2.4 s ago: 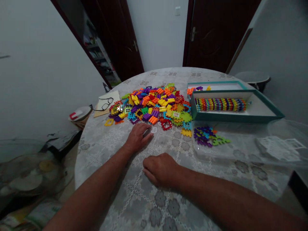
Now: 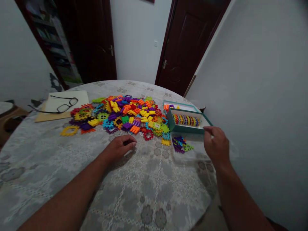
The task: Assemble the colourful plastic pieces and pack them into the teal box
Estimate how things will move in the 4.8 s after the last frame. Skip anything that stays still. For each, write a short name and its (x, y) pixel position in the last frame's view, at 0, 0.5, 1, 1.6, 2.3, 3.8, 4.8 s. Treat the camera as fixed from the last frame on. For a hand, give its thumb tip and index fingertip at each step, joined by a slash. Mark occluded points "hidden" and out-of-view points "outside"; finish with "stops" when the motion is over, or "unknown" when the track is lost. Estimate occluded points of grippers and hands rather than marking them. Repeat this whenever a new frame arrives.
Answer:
stack of green, yellow and blue plastic pieces: hidden hidden hidden (130, 147) (134, 150) (124, 162) (128, 161)
left hand: (137, 144)/(135, 145) (135, 144)/(134, 127) (136, 149)/(135, 129) (131, 156)/(130, 136) (123, 150)/(126, 141) (121, 164)/(124, 163) (125, 168)/(132, 162)
right hand: (206, 132)/(203, 129) (149, 120)/(156, 116) (142, 128)/(149, 127) (138, 142)/(130, 135) (144, 144)/(141, 138) (133, 165)/(126, 160) (132, 166)/(127, 157)

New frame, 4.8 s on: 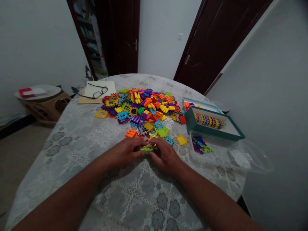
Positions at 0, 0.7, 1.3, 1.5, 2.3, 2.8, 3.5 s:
left hand: (145, 153)/(151, 149) (143, 151)/(145, 152) (144, 152)/(151, 142) (143, 152)/(149, 148) (144, 152)/(149, 147) (143, 152)/(152, 140) (142, 153)/(153, 139)
right hand: (151, 153)/(148, 144) (156, 144)/(154, 142) (152, 151)/(145, 146) (158, 146)/(150, 140) (158, 145)/(155, 144) (153, 152)/(150, 143) (152, 155)/(148, 142)

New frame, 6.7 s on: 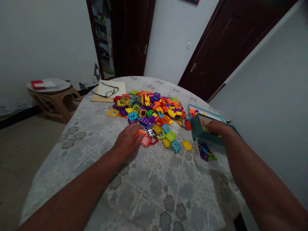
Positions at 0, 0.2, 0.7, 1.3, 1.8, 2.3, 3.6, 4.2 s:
orange ridged plastic piece: (141, 133) (142, 135) (143, 136) (157, 142) (198, 109) (193, 110) hidden hidden
left hand: (140, 134)/(144, 130) (139, 138)/(144, 130) (141, 139)/(145, 134) (156, 141)/(156, 145) (148, 147)/(152, 141) (149, 140)/(150, 140) (144, 144)/(145, 142) (142, 141)/(142, 142)

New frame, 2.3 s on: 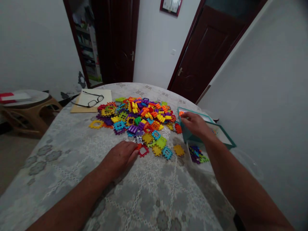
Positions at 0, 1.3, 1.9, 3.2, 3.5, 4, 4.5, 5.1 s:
stack of yellow, red and white plastic pieces: hidden (135, 152) (133, 148) (129, 152) (133, 152) (138, 150) stops
left hand: (138, 151)/(139, 151) (132, 156)/(134, 154) (129, 153)/(130, 154) (124, 156)/(129, 153) (127, 157)/(132, 153) (134, 156)/(137, 145) (132, 156)/(139, 144) (135, 157)/(136, 154)
right hand: (183, 120)/(181, 118) (142, 153)/(138, 150) (146, 149)/(144, 147) (142, 159)/(145, 158) (146, 151)/(146, 153) (145, 150)/(143, 151) (145, 151)/(139, 145) (153, 147)/(148, 140)

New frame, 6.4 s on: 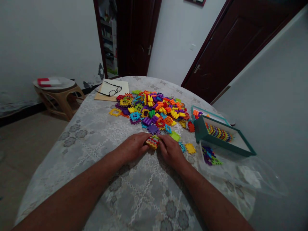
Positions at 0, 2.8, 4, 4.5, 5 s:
right hand: (160, 142)/(156, 138) (217, 129)/(218, 129) (171, 137)/(167, 131) (165, 149)/(163, 144) (161, 151)/(159, 148)

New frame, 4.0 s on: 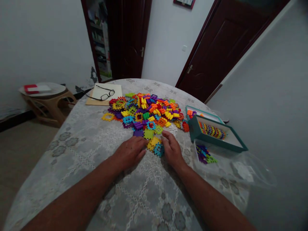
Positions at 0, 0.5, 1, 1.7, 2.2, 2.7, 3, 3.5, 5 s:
stack of blue and yellow plastic pieces: (157, 148) (156, 149) (151, 151) (149, 152) (149, 150) (147, 154) (147, 151) (147, 150) (169, 139)
left hand: (144, 150)/(148, 144) (149, 152)/(150, 145) (147, 151)/(149, 148) (143, 152)/(147, 152) (143, 152)/(147, 145) (141, 156)/(145, 154) (141, 153)/(145, 151) (142, 151)/(146, 149) (148, 149)/(153, 137)
right hand: (165, 139)/(162, 133) (160, 151)/(158, 146) (156, 153)/(153, 151) (155, 151)/(157, 144) (154, 152)/(156, 151) (156, 146)/(155, 139) (153, 147)/(155, 140) (154, 152)/(146, 148) (171, 144)/(170, 140)

